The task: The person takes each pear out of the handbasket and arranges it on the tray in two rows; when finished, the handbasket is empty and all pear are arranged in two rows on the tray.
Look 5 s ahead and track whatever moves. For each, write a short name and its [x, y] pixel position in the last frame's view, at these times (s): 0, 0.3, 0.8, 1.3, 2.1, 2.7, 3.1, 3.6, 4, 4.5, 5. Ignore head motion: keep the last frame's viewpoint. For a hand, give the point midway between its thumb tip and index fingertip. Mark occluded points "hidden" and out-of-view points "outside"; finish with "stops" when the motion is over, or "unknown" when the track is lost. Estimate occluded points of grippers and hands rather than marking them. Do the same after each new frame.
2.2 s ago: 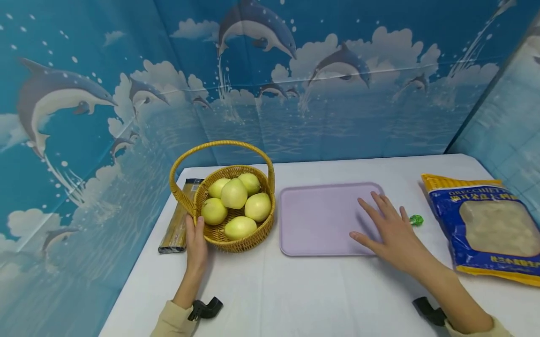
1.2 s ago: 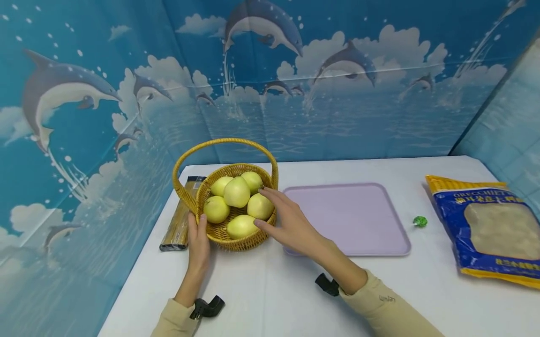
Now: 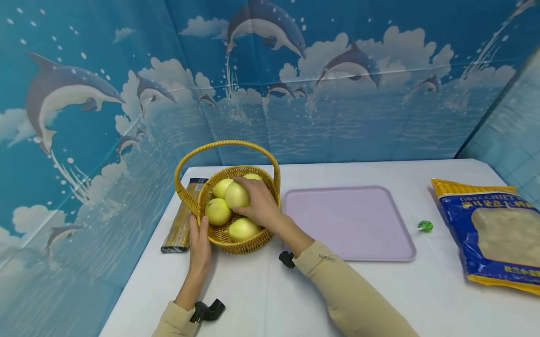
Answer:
yellow-green pear: [237, 196] [237, 195] [244, 199] [264, 209] [299, 200] [296, 198] stops
right hand: [242, 193] [242, 193] [250, 197] [270, 207] [304, 198] [300, 195] [301, 192] [298, 179] [290, 177] [283, 183] [273, 198]

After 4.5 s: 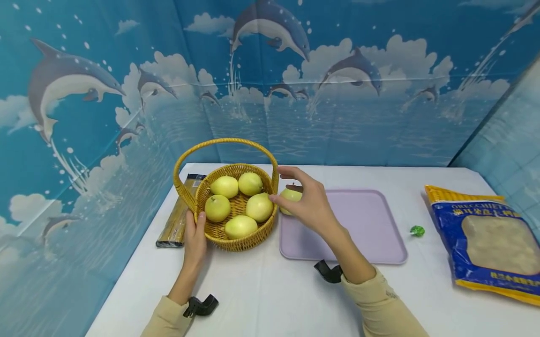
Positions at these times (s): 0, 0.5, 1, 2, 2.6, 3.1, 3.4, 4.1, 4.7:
yellow-green pear: [217, 208] [217, 208] [217, 208] [216, 211] [217, 207] [227, 205] [254, 210] [309, 196] [330, 207]
right hand: [282, 183] [271, 197] [242, 207] [220, 209] [223, 206] [231, 204] [258, 209] [314, 195] [338, 199]

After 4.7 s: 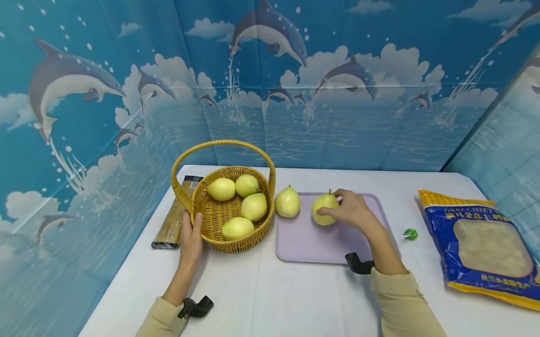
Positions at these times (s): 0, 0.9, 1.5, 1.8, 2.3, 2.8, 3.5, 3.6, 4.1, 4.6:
yellow-green pear: [326, 210] [325, 199] stops
right hand: [333, 202] [337, 193] [329, 180] [325, 181] [314, 185] [296, 196] [284, 206] [280, 209] [249, 216] [238, 226]

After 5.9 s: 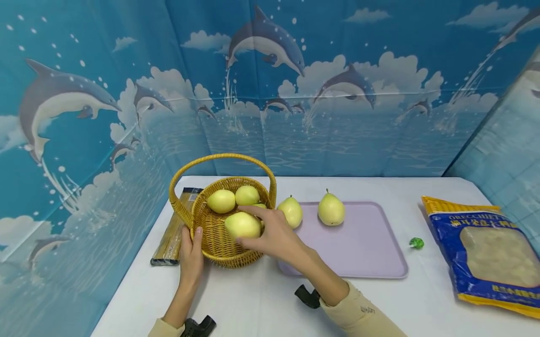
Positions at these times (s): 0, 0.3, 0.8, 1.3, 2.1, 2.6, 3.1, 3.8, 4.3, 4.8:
yellow-green pear: [243, 227] [265, 227] [313, 208] [353, 198] [371, 208] [371, 211] [358, 222] [360, 221] [374, 209] [376, 209]
right hand: [247, 224] [270, 225] [317, 206] [360, 192] [381, 204] [383, 197] [371, 189] [361, 212] [379, 199] [383, 195]

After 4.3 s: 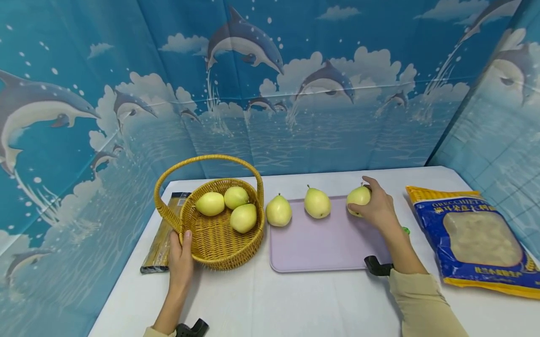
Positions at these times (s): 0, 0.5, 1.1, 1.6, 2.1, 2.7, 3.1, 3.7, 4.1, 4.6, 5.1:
yellow-green pear: [244, 218] [244, 218] [244, 218] [244, 218] [244, 218] [241, 217] [227, 225] [215, 239] [216, 234] [247, 236] [280, 246]
right hand: [365, 191] [368, 187] [339, 181] [295, 208] [263, 215] [246, 211] [233, 222] [219, 237] [219, 233] [248, 235] [281, 244]

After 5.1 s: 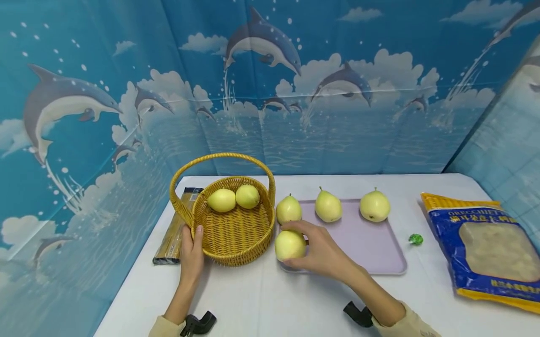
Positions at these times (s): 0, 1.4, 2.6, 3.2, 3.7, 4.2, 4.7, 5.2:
yellow-green pear: [221, 200] [221, 200] [221, 200] [221, 200] [221, 200] [221, 200] [217, 202] [214, 212]
right hand: [291, 245] [300, 243] [297, 226] [259, 213] [235, 202] [225, 193] [222, 205] [222, 212]

